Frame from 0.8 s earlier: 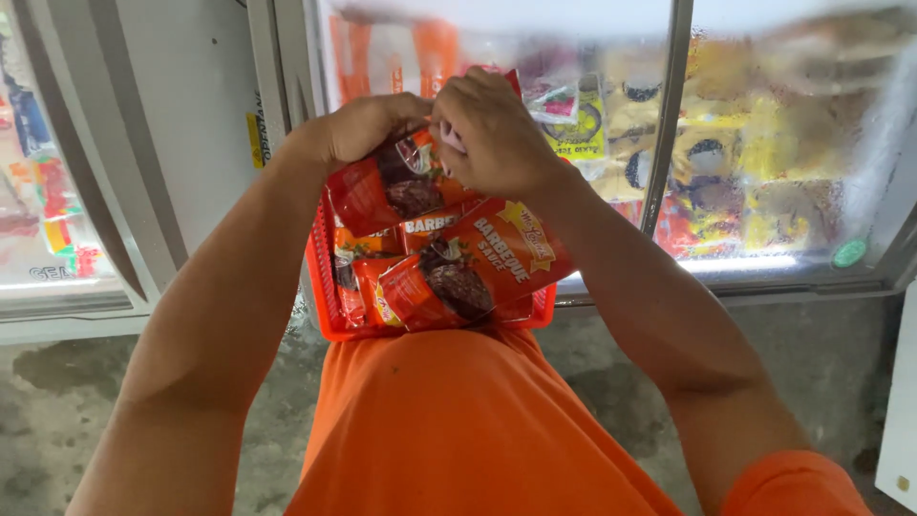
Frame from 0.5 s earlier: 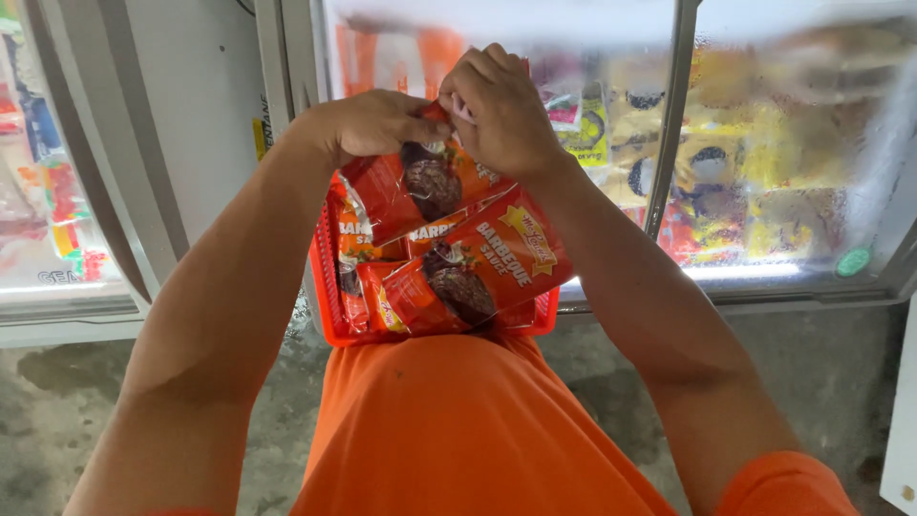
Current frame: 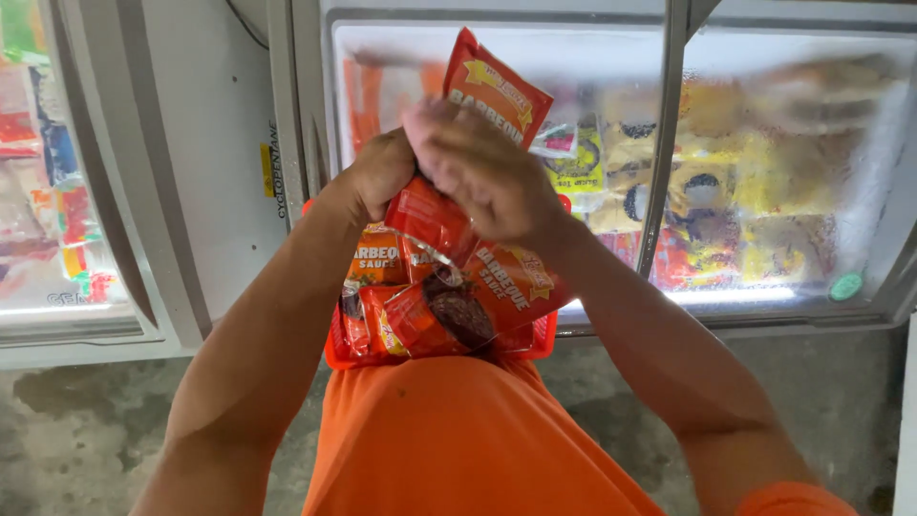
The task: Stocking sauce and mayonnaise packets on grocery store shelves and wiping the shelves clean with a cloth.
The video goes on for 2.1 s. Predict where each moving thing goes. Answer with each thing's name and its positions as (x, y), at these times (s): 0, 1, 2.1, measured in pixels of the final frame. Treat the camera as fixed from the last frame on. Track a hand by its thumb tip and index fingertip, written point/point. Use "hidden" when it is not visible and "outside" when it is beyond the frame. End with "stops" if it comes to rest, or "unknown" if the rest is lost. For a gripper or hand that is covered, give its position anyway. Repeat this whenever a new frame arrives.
red barbeque sauce pouch: (466, 143) (431, 109) (469, 108)
pink wiping cloth: (427, 129) (512, 163) hidden
left hand: (432, 134)/(450, 137) (382, 88)/(434, 86) (423, 78)/(421, 34)
right hand: (439, 177)/(420, 141) (472, 176)/(500, 118) (526, 116)/(540, 128)

